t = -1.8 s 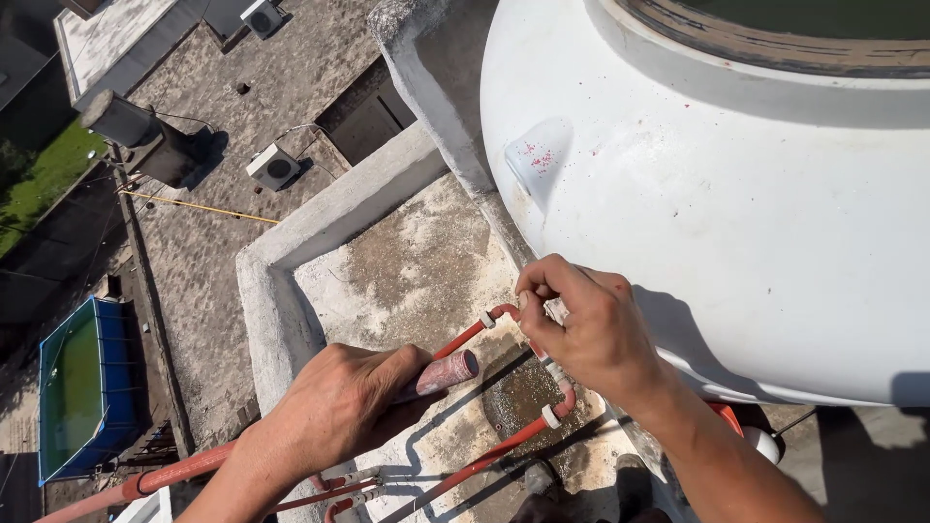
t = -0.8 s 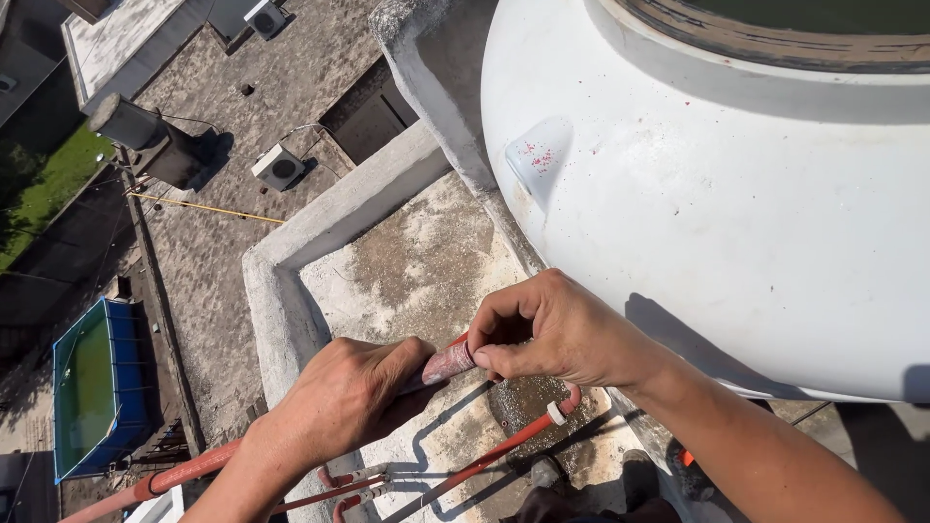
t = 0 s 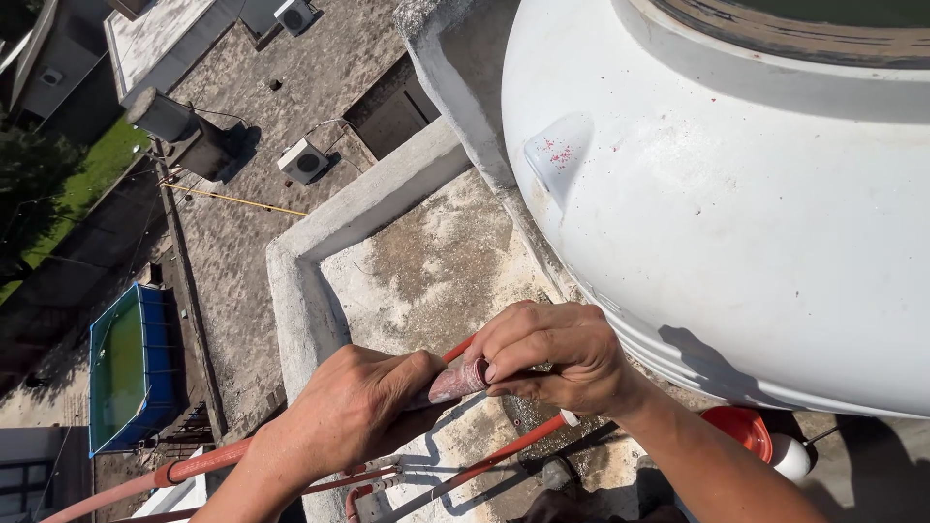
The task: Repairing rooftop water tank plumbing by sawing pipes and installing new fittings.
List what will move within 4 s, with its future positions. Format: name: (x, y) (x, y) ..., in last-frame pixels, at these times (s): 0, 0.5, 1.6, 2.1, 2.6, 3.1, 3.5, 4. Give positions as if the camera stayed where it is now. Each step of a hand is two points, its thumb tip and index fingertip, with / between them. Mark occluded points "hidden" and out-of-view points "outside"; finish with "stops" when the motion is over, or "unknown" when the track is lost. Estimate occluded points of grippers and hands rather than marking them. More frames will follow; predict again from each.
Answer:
long red supply pipe with threaded end: (215, 459) (208, 470) (192, 487) (191, 489) (189, 488) (185, 496) (189, 491) (204, 491)
left hand: (439, 402)/(430, 386) (443, 418)/(433, 402) (447, 425)/(420, 407) (446, 427)/(409, 416) (449, 432)/(411, 414) (448, 437)/(411, 418) (452, 441)/(418, 420) (440, 414)/(414, 394)
right hand: (492, 397)/(489, 378) (500, 411)/(490, 397) (495, 415)/(484, 403) (487, 409)/(454, 398) (492, 415)/(464, 407) (487, 420)/(460, 410) (487, 423)/(465, 415) (471, 408)/(476, 381)

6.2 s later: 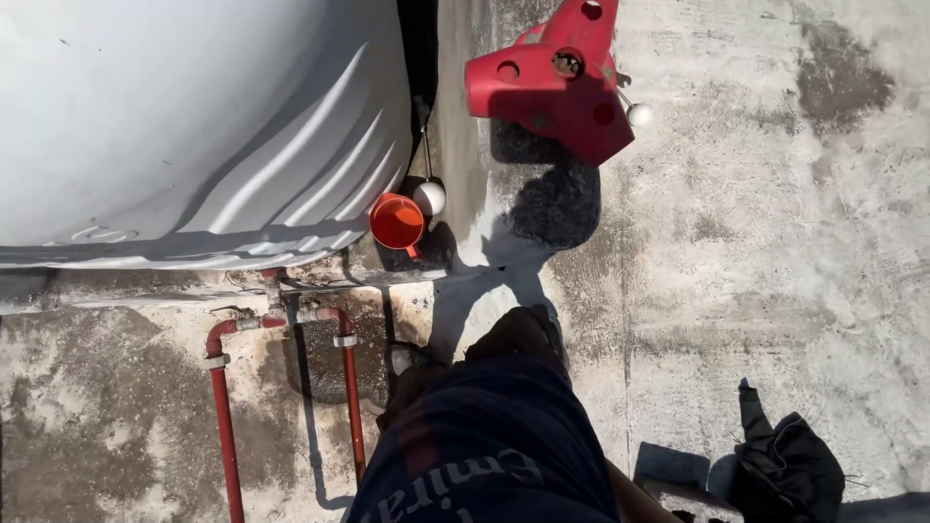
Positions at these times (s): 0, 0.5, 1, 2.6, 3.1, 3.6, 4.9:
long red supply pipe with threaded end: hidden hidden hidden hidden (210, 364) (210, 364) outside
red and black screwdriver: hidden hidden (769, 209) hidden (633, 204) hidden outside
right hand: (547, 412)/(542, 418) (718, 339)/(715, 343) (759, 191)/(749, 199) unknown

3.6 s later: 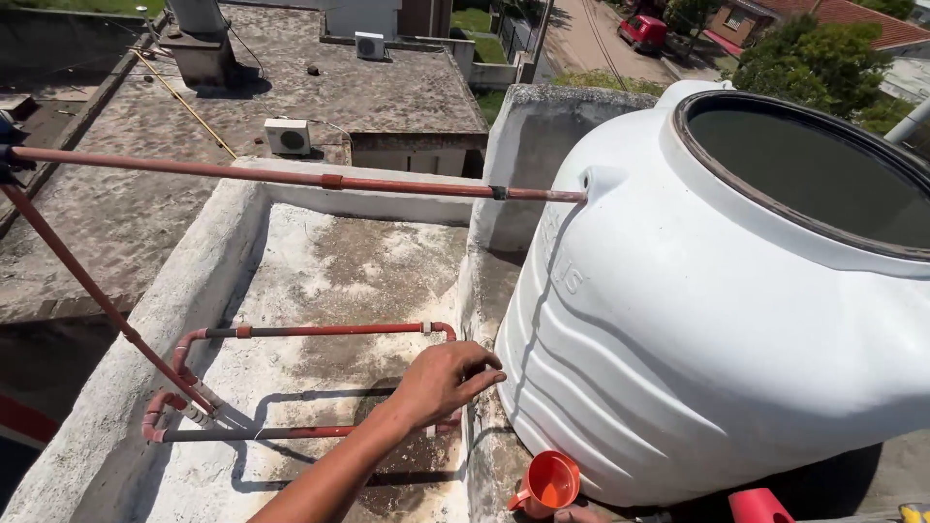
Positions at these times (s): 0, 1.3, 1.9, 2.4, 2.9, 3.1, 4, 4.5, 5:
long red supply pipe with threaded end: (308, 179) (391, 109) (417, 124) (445, 158) (425, 128) (417, 130) (409, 120) (453, 168) (435, 165)
red and black screwdriver: hidden (618, 108) (606, 172) (622, 174) (639, 176) (660, 142) (657, 125) (776, 122) (802, 273)
left hand: (498, 373)/(496, 365) (560, 141)/(553, 136) (581, 169)/(575, 154) (591, 198)/(589, 188) (592, 178)/(580, 161) (599, 175)/(572, 156) (598, 176)/(564, 152) (581, 197)/(567, 189) (574, 232)/(573, 221)
right hand: (585, 497)/(571, 479) (616, 119)/(592, 106) (581, 180)/(594, 179) (599, 195)/(629, 225) (621, 169)/(621, 182) (628, 144)/(619, 156) (611, 143)/(625, 152) (739, 128)/(751, 134) unknown

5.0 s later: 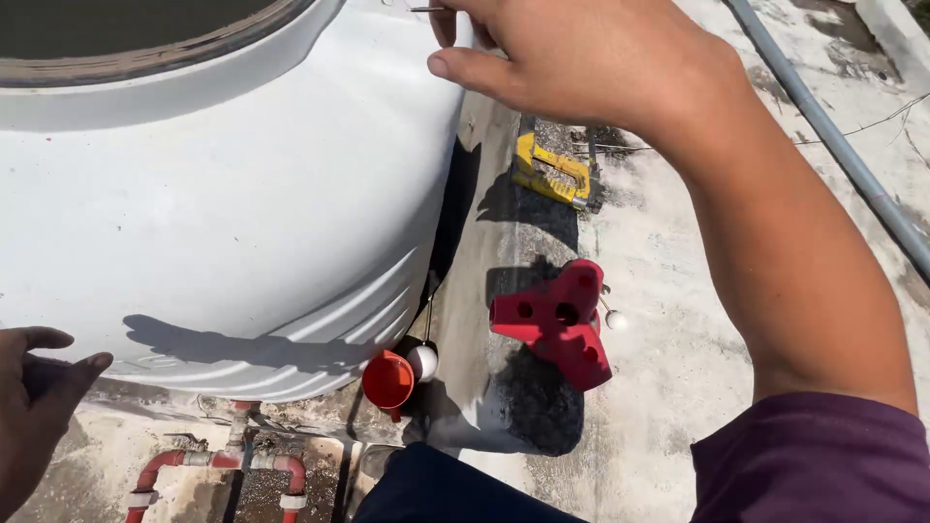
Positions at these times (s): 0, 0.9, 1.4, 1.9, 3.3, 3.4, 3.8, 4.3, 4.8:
red three-armed pipe threader: (561, 320) (561, 320) (561, 320) (561, 320) outside outside outside outside outside
red and black screwdriver: (360, 145) (555, 239) (624, 187) (662, 327) outside outside outside outside outside
left hand: (99, 358)/(68, 346) outside unknown

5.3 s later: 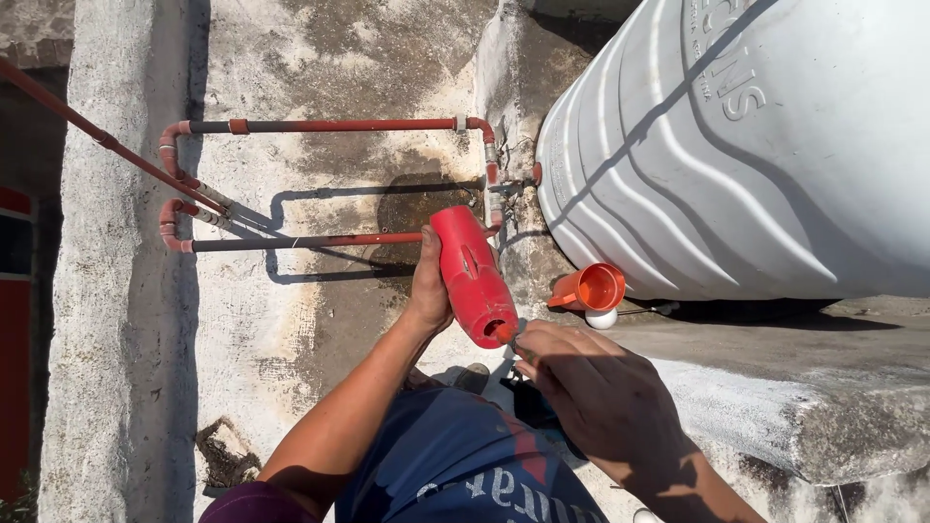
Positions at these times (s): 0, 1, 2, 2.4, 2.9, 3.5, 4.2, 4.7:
red three-armed pipe threader: (472, 276) (465, 267) (366, 190) (406, 248) (440, 327) (413, 265) (376, 235) (374, 206)
red and black screwdriver: (510, 337) (712, 382) (671, 380) (654, 365) (655, 352) (654, 340) (481, 360) (511, 378)
left hand: (419, 232)/(481, 234) (400, 215)/(487, 219) (420, 237)/(406, 172) (442, 298)/(455, 238) (551, 514)/(567, 465) (472, 324)/(473, 232) (292, 181)/(352, 147) (294, 153)/(356, 128)
right hand: (528, 370)/(525, 352) (726, 410)/(747, 389) (703, 413)/(716, 401) (676, 372)/(694, 363) (672, 365)/(687, 345) (665, 355)/(689, 336) (507, 394)/(506, 362) (527, 434)/(542, 420)

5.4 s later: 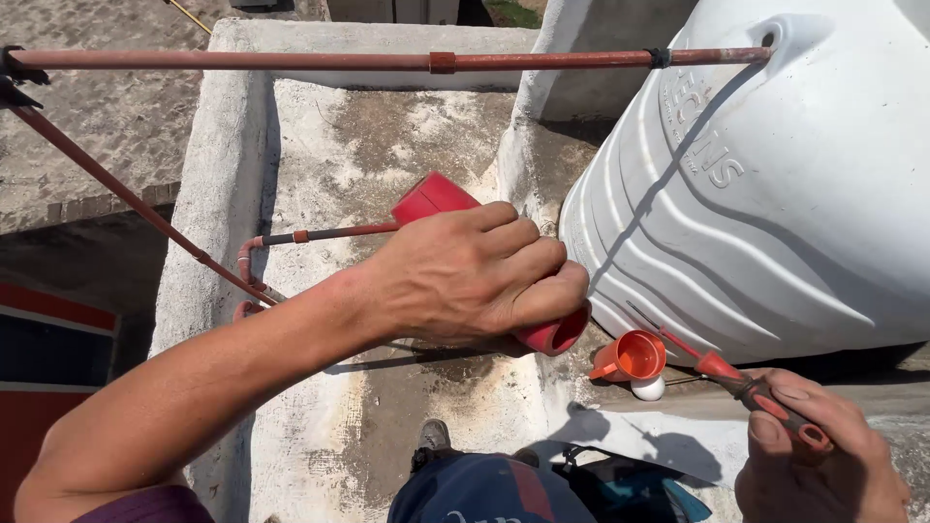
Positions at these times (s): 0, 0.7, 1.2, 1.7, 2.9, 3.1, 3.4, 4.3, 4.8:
red three-armed pipe threader: (487, 261) (536, 164) (502, 132) (477, 197) (569, 329) (544, 229) (534, 204) (586, 221) (576, 213)
red and black screwdriver: (731, 378) (718, 435) (703, 502) (621, 412) (669, 360) (678, 376) (679, 391) (677, 334) (672, 302)
left hand: (535, 280)/(548, 262) (589, 207)/(563, 128) (558, 46)/(513, 50) (436, 83)/(499, 124) (535, 266)/(616, 270) (494, 132)/(568, 160) (486, 110)/(550, 133) (549, 133)/(596, 172) (541, 130)/(590, 157)

